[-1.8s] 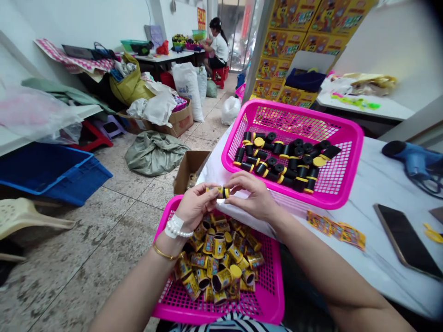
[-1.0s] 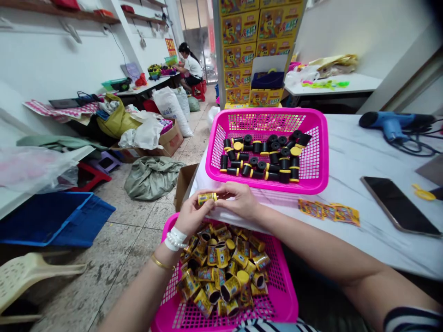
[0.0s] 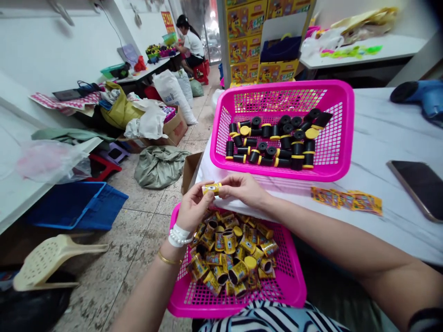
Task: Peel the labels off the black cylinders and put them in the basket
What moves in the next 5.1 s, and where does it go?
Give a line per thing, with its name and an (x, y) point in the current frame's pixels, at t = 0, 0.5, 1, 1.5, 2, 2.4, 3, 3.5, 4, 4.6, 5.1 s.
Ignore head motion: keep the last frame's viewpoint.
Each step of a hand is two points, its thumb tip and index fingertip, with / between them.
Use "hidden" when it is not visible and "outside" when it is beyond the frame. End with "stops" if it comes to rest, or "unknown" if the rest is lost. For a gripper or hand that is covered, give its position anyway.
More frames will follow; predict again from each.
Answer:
black cylinder with yellow cap: (212, 189) (212, 191) (214, 193) (214, 199) (218, 201) (215, 199) (214, 205) (206, 235) hidden hidden hidden
yellow printed label sleeve: (210, 189) (211, 191) (213, 194) (212, 200) (215, 201) (213, 199) (212, 205) (202, 233) hidden hidden hidden
yellow printed label sleeve: hidden hidden hidden hidden hidden hidden hidden hidden (320, 188) (256, 202) (253, 180)
left hand: (214, 191)/(214, 182) (217, 192)/(214, 179) (219, 198)/(219, 188) (208, 188)/(215, 193) (213, 194)/(222, 194) (209, 190)/(218, 197) (210, 188)/(219, 203) (207, 230)/(207, 239) (222, 236)/(213, 220) (265, 204)/(259, 207) (231, 185)/(230, 189)
right hand: (217, 190)/(218, 189) (218, 188)/(219, 191) (219, 190)/(222, 194) (217, 200)/(213, 192) (217, 201)/(217, 197) (217, 201)/(219, 196) (217, 207)/(215, 201) (218, 247)/(217, 241) (324, 192)/(321, 195) (264, 215)/(262, 200) (255, 173)/(264, 190)

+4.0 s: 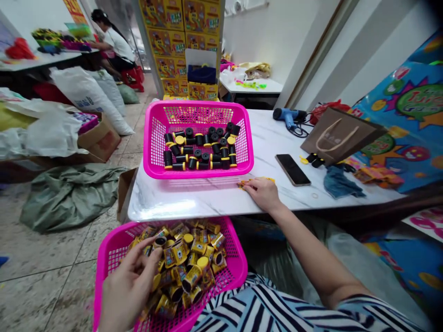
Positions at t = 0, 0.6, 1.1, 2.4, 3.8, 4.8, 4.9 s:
black cylinder with yellow cap: hidden hidden hidden hidden (163, 196) (149, 213) (151, 210)
yellow printed label sleeve: (244, 184) (194, 207) (186, 188) (166, 208) (154, 203) (145, 215) (148, 212)
left hand: (164, 253)/(156, 241) (200, 207)/(198, 211) (164, 197)/(167, 202) (166, 208)/(166, 213) (150, 202)/(150, 202) (150, 209)/(156, 205) (154, 211)/(153, 203)
right hand: (246, 186)/(245, 188) (202, 217)/(199, 204) (186, 182)/(198, 195) (173, 177)/(182, 185) (162, 203)/(163, 192) (160, 214)/(151, 208) (158, 214)/(152, 205)

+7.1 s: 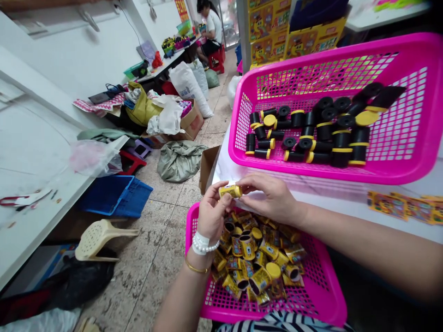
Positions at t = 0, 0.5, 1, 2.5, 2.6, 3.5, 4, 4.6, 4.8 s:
black cylinder with yellow cap: (231, 192) (231, 198) (236, 192) (230, 217) (231, 230) (272, 254) hidden hidden hidden
yellow printed label sleeve: (229, 192) (229, 198) (233, 193) (228, 216) (229, 229) (270, 251) hidden hidden hidden
yellow printed label sleeve: hidden hidden hidden hidden hidden (410, 213) (387, 199) (274, 247) (270, 251)
left hand: (232, 194)/(228, 184) (236, 200)/(232, 192) (237, 197)/(236, 186) (223, 212)/(231, 214) (220, 218)/(229, 224) (270, 239)/(268, 259) (244, 222)/(231, 208) (274, 240)/(271, 239) (272, 245)/(270, 246)
right hand: (242, 196)/(236, 189) (240, 203)/(237, 200) (242, 195)/(240, 186) (241, 224)/(239, 211) (236, 239)/(231, 223) (274, 268)/(270, 263) (392, 202)/(389, 201) (278, 255)/(274, 247) (274, 251)/(271, 237)

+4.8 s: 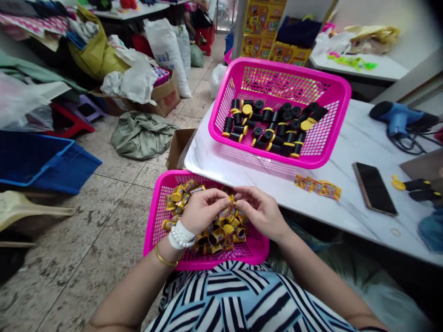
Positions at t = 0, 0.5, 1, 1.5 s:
left hand: (233, 200)/(230, 203) (230, 201)/(227, 200) (218, 198)/(221, 201) (223, 203)/(225, 197)
right hand: (233, 205)/(233, 197) (234, 197)/(240, 200) (238, 193)/(238, 208) (232, 198)/(235, 212)

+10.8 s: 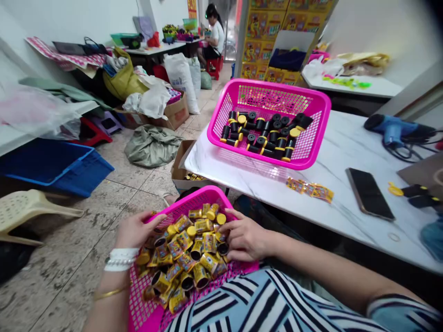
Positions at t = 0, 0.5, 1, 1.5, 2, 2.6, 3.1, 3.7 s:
yellow printed label sleeve: hidden hidden hidden (225, 191) (229, 215) (209, 206) (203, 208) (204, 206)
pink basket of yellow labeled cylinders: (187, 256) (218, 236) (210, 237) (216, 234) (214, 230) stops
left hand: (164, 214)/(158, 220) (211, 187)/(203, 189) (192, 181)/(192, 181) (227, 185)/(226, 186) (230, 212)/(228, 217) (207, 204)/(209, 204) (197, 203)/(202, 207) (204, 205)/(203, 208)
right hand: (228, 252)/(232, 247) (254, 244)/(262, 253) (245, 269)/(257, 276) (282, 254)/(285, 260) (284, 155)/(283, 154) (273, 154)/(277, 153) (279, 156)/(280, 157) (222, 205)/(219, 193)

